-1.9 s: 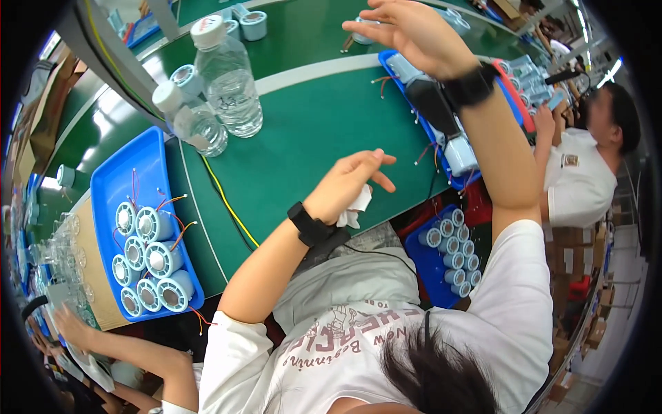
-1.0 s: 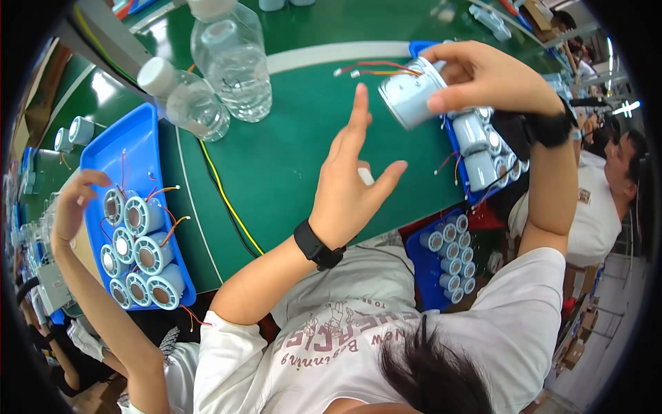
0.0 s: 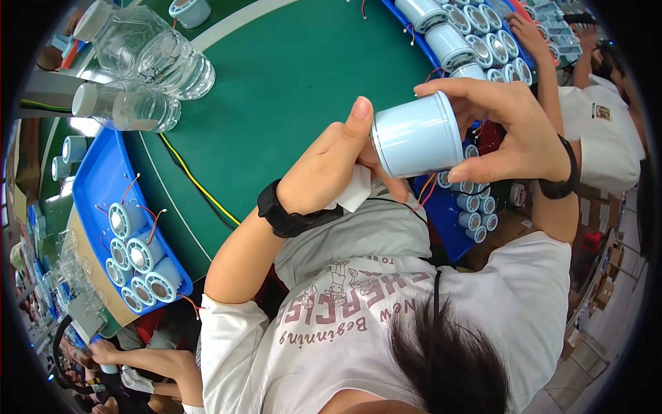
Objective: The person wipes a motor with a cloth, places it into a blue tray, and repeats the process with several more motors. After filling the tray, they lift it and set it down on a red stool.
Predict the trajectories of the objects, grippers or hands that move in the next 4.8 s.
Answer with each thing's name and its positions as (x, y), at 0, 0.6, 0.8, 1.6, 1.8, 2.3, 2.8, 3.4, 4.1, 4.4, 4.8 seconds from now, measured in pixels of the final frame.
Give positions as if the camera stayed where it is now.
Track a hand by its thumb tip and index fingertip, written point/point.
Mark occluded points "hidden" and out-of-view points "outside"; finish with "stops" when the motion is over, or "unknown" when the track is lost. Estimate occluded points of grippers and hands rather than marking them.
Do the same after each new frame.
white wiping cloth: (355, 189) (355, 170) (355, 172) (342, 182) (339, 187) (346, 157) (321, 134) (335, 173) (355, 174) (350, 162) (348, 160)
light blue motor with wires: (417, 136) (477, 170) (458, 195) (448, 195) stops
light blue motor with wires: hidden outside outside outside outside outside (391, 68) (403, 115) (473, 182) (460, 214) (457, 208)
left hand: (359, 92)/(409, 161) (352, 88)/(382, 177) (345, 89)/(384, 168) (359, 98)/(399, 148) (359, 104)/(406, 130) (335, 88)/(357, 82) (375, 128)/(319, 40) (361, 101)/(380, 112) (349, 88)/(385, 177) (337, 74)/(378, 151) (336, 74)/(380, 137)
right hand: (456, 178)/(426, 89) (478, 179)/(484, 170) (455, 199)/(469, 190) (520, 145)/(489, 68) unknown

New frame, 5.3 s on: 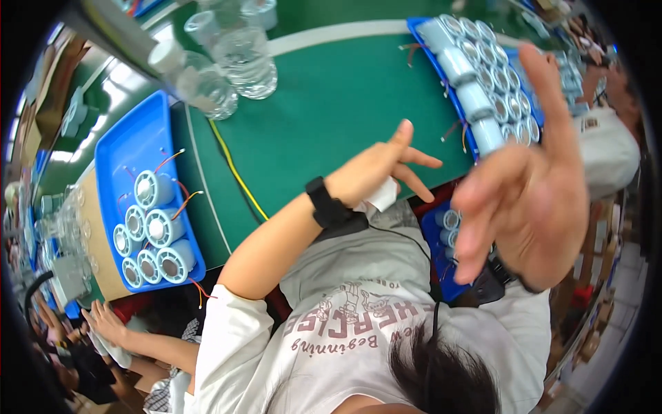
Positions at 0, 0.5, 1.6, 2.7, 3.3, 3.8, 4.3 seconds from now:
white wiping cloth: (382, 196) (378, 180) (386, 180) (395, 194) (397, 186) (383, 192) (370, 206)
light blue motor with wires: hidden (279, 7) (444, 138) (495, 229) (464, 270) (462, 274) (460, 277)
left hand: (408, 116)/(436, 164) (379, 101)/(421, 133) (432, 148)/(429, 126) (408, 121)/(414, 200) (407, 113)/(418, 183) (409, 117)/(421, 183) (400, 123)/(427, 159)
right hand: (555, 175)/(515, 70) (290, 1)/outside (459, 168)/(457, 91) (496, 233)/(497, 222) (457, 267)/(479, 269) (475, 241)/(489, 214) outside

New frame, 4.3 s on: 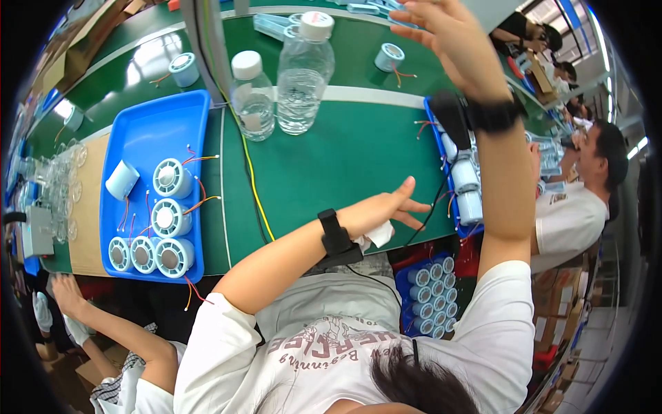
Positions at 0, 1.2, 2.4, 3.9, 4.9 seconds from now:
white wiping cloth: (378, 235) (406, 214) (398, 222) (389, 208) (383, 219)
light blue motor with wires: (389, 57) (447, 190) (443, 210) hidden hidden
light blue motor with wires: hidden hidden hidden (393, 88) (388, 68)
left hand: (416, 176)/(424, 208) (432, 188)/(432, 182) (434, 196)/(423, 195) (417, 183)/(419, 184) (415, 186)/(415, 192)
right hand: (413, 4)/outside (451, 223)/(460, 161) (439, 238)/(457, 192) (465, 247)/(467, 233) (384, 80)/(387, 48)

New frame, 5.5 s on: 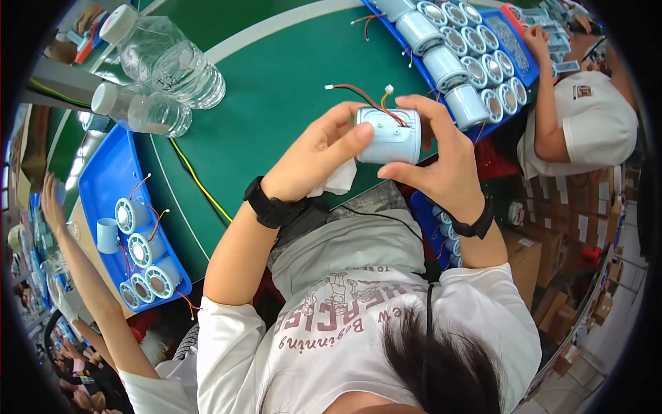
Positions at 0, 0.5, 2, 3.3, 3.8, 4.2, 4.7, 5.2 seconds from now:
white wiping cloth: (339, 178) (342, 181) (338, 172) (339, 161) (339, 164) (335, 167) (330, 200) (334, 170)
light blue motor with wires: (388, 136) (402, 137) (499, 91) (424, 203) stops
left hand: (359, 110)/(377, 127) (366, 129)/(379, 117) (345, 97)/(381, 120) (345, 93)/(376, 115) (349, 97)/(379, 119) (352, 104)/(378, 124) (362, 120)/(410, 139) (317, 92)/(350, 103)
right hand: (382, 178)/(403, 105) (391, 186)/(405, 102) (505, 118)/(533, 70) (420, 213)/(439, 199) (435, 206)/(454, 194) (478, 208)/(478, 158) unknown

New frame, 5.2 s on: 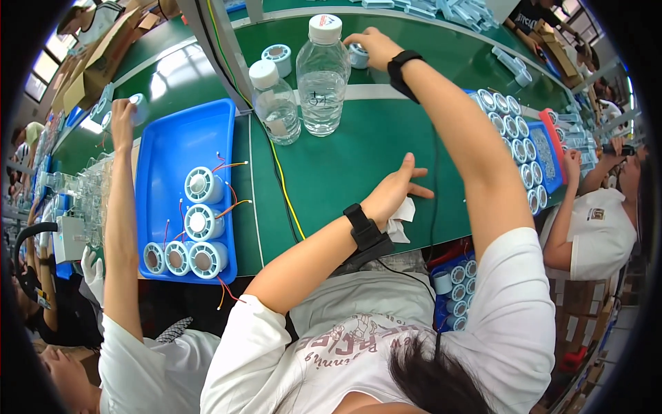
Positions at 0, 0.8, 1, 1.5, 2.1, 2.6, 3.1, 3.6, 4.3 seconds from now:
white wiping cloth: (400, 218) (419, 196) (418, 198) (424, 198) (415, 212) (420, 214) (421, 221) (406, 212) (410, 206)
light blue motor with wires: (359, 54) (466, 175) (465, 179) (467, 189) (458, 181) (506, 154) (506, 108) (493, 171) (452, 292)
left hand: (413, 156)/(424, 172) (454, 206)/(448, 156) (452, 207)/(446, 163) (455, 222)/(455, 158) (441, 171)/(444, 190) (442, 166)/(449, 187) (448, 173)/(453, 197) (426, 166)/(431, 187) (430, 160)/(436, 184)
right hand: (366, 64)/(345, 38) (474, 213)/(481, 153) (474, 206)/(478, 161) (472, 224)/(476, 166) (460, 214)/(466, 157) (503, 186)/(515, 138) (506, 114)/(508, 91) (501, 190)/(505, 156) (442, 301)/(460, 293)

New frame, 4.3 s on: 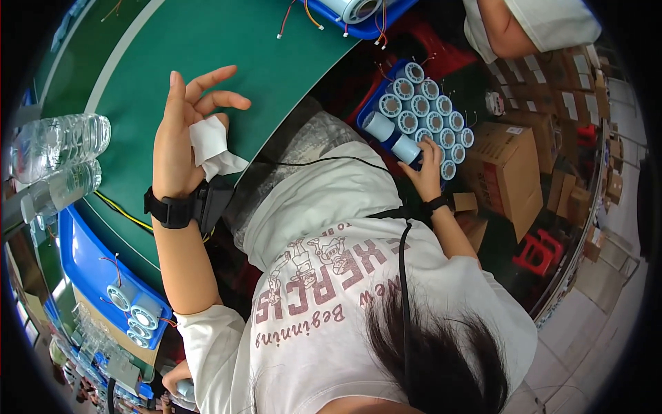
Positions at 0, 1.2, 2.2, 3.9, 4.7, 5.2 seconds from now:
white wiping cloth: (213, 146) (278, 41) (229, 137) (207, 152) (207, 156) (202, 156)
light blue motor with wires: (407, 150) (411, 162) outside hidden hidden hidden
blue plastic tray of motors: (357, 14) outside outside (244, 4) (236, 13) outside
left hand: (177, 75)/(235, 76) outside (220, 59)/(223, 73) (216, 90)/(217, 75) (211, 93)/(216, 79) (202, 93)/(219, 79)

